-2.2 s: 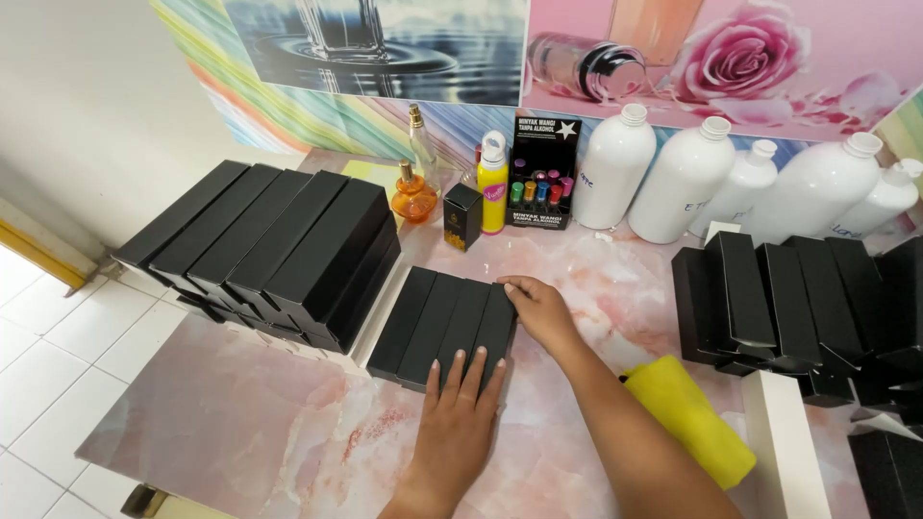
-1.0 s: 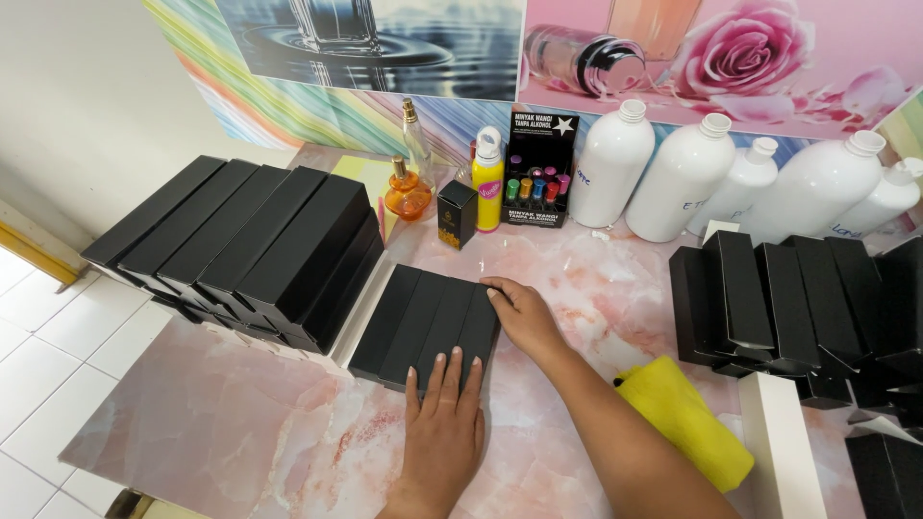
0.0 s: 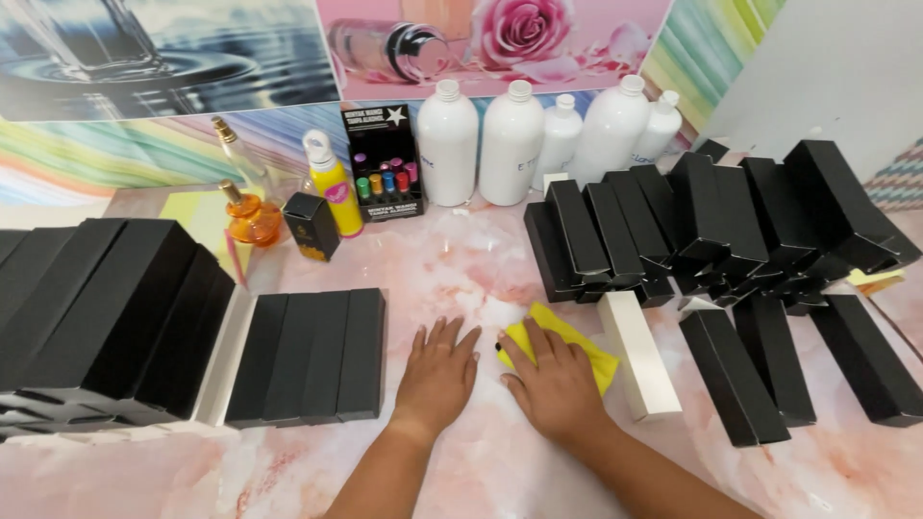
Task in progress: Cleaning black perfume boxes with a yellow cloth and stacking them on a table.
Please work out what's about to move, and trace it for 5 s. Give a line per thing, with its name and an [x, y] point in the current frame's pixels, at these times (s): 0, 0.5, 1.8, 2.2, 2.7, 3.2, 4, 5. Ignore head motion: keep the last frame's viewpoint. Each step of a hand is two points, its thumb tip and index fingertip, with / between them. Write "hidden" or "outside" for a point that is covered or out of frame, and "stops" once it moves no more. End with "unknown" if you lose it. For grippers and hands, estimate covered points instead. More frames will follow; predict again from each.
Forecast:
long black perfume box: [733, 376] [733, 376] [502, 366] [512, 383] [516, 389] [494, 370] [508, 387] [507, 389]
long white box: [640, 355] [640, 355] [640, 355] [640, 355] [640, 355] [691, 345] [679, 342] [679, 342]
left hand: [475, 356]/[479, 329] [591, 329]/[600, 292] [419, 364]/[439, 322] [441, 391]/[467, 360] [490, 413]/[465, 369] [463, 382]/[438, 343] [486, 398]/[458, 375] [465, 383]/[458, 380]
right hand: [504, 375]/[503, 334] [637, 384]/[642, 326] [538, 340]/[545, 346] [553, 350]/[552, 355] [590, 329]/[549, 343] [636, 322]/[651, 314] [547, 402]/[552, 359] [536, 435]/[541, 341]

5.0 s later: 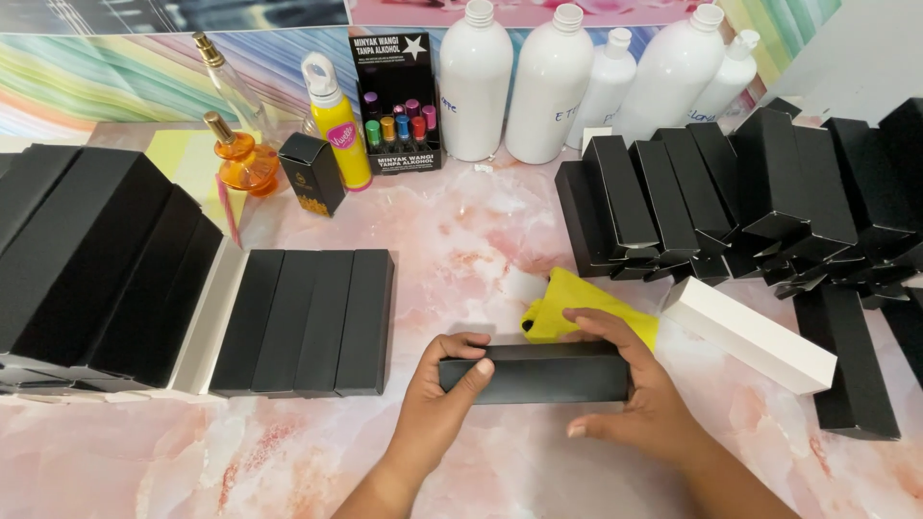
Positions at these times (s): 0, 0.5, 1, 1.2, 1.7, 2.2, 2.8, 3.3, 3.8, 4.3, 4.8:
yellow cloth: [581, 310] [581, 310] [581, 310] [581, 310] [562, 343] [558, 346] [529, 397] [543, 384] [524, 427] [515, 466] [573, 359]
long black perfume box: [535, 375] [542, 384] [502, 359] [476, 353] [465, 339] [464, 333] [457, 324] [521, 359] [518, 346] [513, 345] [534, 371]
left hand: [486, 365]/[477, 359] [500, 383]/[482, 379] [484, 360]/[410, 315] [448, 333]/[450, 303] [457, 343]/[467, 310] [456, 342]/[465, 309] [428, 327]/[452, 307] [489, 359]/[506, 331] [480, 352]/[504, 333] [471, 358]/[512, 331] [499, 378]/[514, 332]
right hand: [567, 430]/[579, 321] [600, 382]/[587, 365] [576, 436]/[548, 386] [593, 404]/[565, 374] [577, 376]/[579, 331] [576, 384]/[583, 341] [553, 427]/[547, 406] [565, 419]/[567, 372] [555, 464]/[537, 416] [537, 485]/[513, 446] [576, 387]/[587, 336]

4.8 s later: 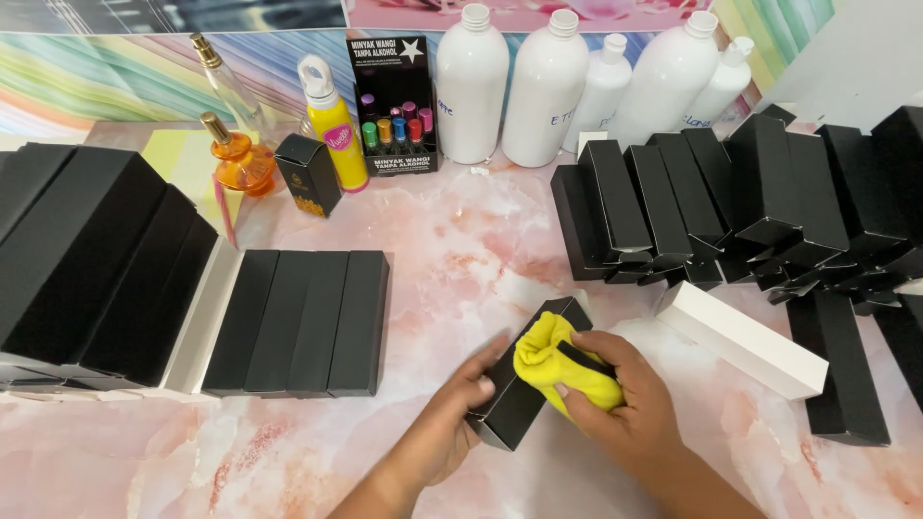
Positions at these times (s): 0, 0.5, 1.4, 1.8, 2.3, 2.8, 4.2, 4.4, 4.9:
yellow cloth: [564, 365] [593, 323] [516, 440] [596, 329] [600, 375] [614, 328] [510, 441] [546, 385] [502, 445]
long black perfume box: [525, 376] [520, 366] [502, 346] [511, 363] [486, 332] [528, 365] [511, 333] [518, 340] [502, 330]
left hand: [490, 383]/[506, 337] [487, 372]/[506, 336] [462, 360]/[482, 322] [482, 383]/[501, 330] [465, 354]/[478, 326] [493, 373]/[515, 348] [453, 356]/[476, 322] [473, 365]/[489, 335] [455, 350]/[475, 328]
right hand: [566, 393]/[578, 341] [590, 348]/[613, 304] [538, 471]/[527, 424] [594, 358]/[617, 312] [611, 391]/[607, 346] [614, 356]/[637, 314] [533, 463]/[516, 425] [567, 415]/[560, 366] [525, 466]/[505, 426]

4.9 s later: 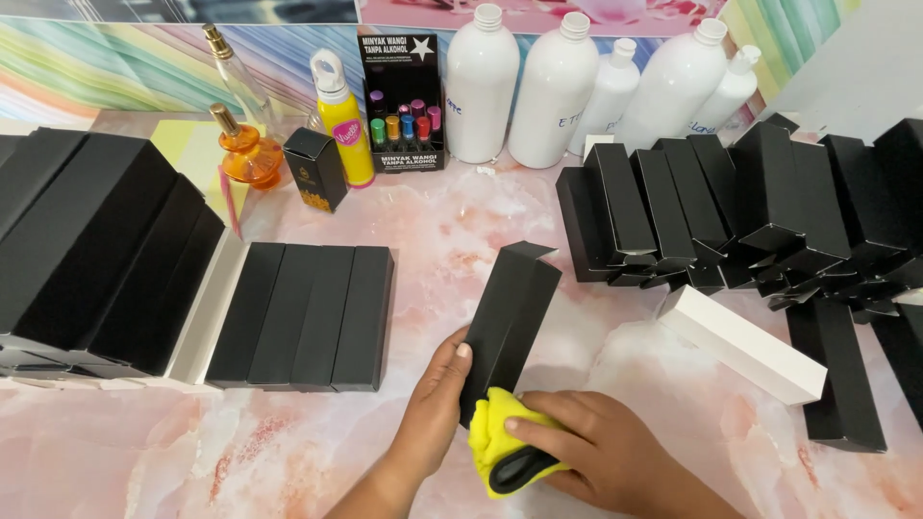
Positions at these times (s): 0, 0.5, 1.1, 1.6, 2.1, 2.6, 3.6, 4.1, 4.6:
yellow cloth: [512, 441] [540, 394] [589, 346] [589, 346] [589, 346] [589, 346] [540, 376] [516, 421] [535, 411]
long black perfume box: [511, 329] [495, 333] [479, 323] [498, 342] [490, 340] [499, 315] [467, 300] [510, 321] [523, 341]
left hand: [464, 347]/[483, 327] [467, 350]/[478, 324] [458, 352]/[483, 322] [473, 365]/[498, 338] [472, 363]/[495, 343] [485, 377]/[477, 321] [477, 373]/[448, 326] [461, 343]/[489, 328] [477, 354]/[508, 341]
right hand: [531, 464]/[512, 424] [559, 423]/[545, 374] [532, 428]/[532, 413] [539, 452]/[538, 434] [534, 436]/[529, 403] [617, 348]/[614, 320] [559, 413]/[572, 377] [529, 462]/[520, 419] [552, 460]/[531, 402]

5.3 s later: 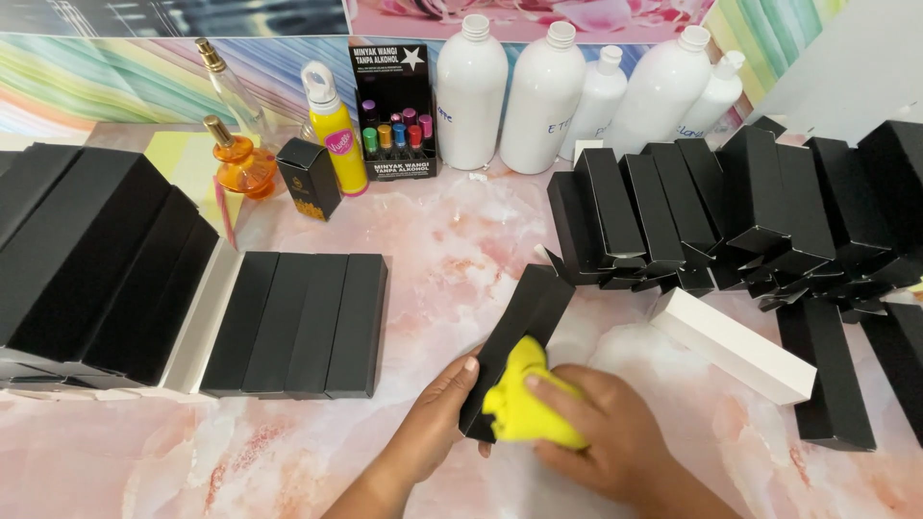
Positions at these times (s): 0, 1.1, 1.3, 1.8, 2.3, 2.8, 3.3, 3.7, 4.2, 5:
yellow cloth: [531, 398] [547, 369] [492, 427] [722, 338] [642, 323] [642, 323] [642, 323] [642, 323] [642, 323] [636, 334]
long black perfume box: [516, 346] [515, 361] [506, 337] [525, 364] [527, 364] [547, 386] [538, 397] [535, 393] [529, 376] [509, 342]
left hand: [475, 359]/[509, 343] [457, 360]/[494, 332] [447, 354]/[471, 320] [469, 400]/[482, 353] [484, 407]/[487, 355] [503, 428]/[515, 372] [497, 436]/[513, 376] [457, 405]/[444, 313] [467, 367]/[473, 345] [491, 384]/[471, 344]
right hand: [537, 441]/[534, 380] [555, 410]/[553, 345] [511, 459]/[490, 423] [667, 355]/[747, 323] [664, 333]/[648, 301] [630, 345]/[643, 339] [571, 433]/[574, 327] [574, 415]/[593, 342] [564, 442]/[588, 352] [623, 350]/[672, 315]

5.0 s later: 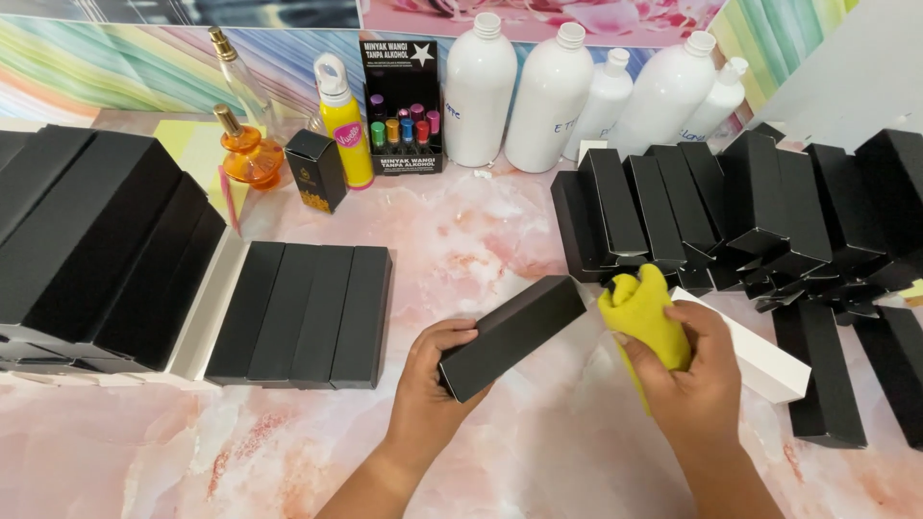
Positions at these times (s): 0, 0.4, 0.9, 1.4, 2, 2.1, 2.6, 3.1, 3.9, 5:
yellow cloth: [645, 324] [512, 399] [509, 409] [619, 381] stops
long black perfume box: [512, 336] [525, 334] [520, 331] [504, 343] [526, 359] [525, 359] [519, 352] [525, 349] [559, 367] [400, 307]
left hand: [493, 377]/[474, 336] [499, 385]/[490, 348] [495, 392]/[489, 353] [472, 380]/[449, 344] [488, 394]/[469, 355] [488, 395]/[470, 357] [485, 388]/[465, 354] [484, 377]/[478, 348] [534, 406]/[506, 371] [423, 382]/[417, 355]
right hand: [624, 346]/[672, 312] [521, 439]/[510, 405] [514, 449]/[502, 416] [649, 337]/[647, 304] [630, 364]/[642, 348] [628, 364]/[638, 351] [611, 376]/[622, 362] [616, 339]/[608, 285] [642, 328]/[628, 314] [413, 242]/[407, 246]

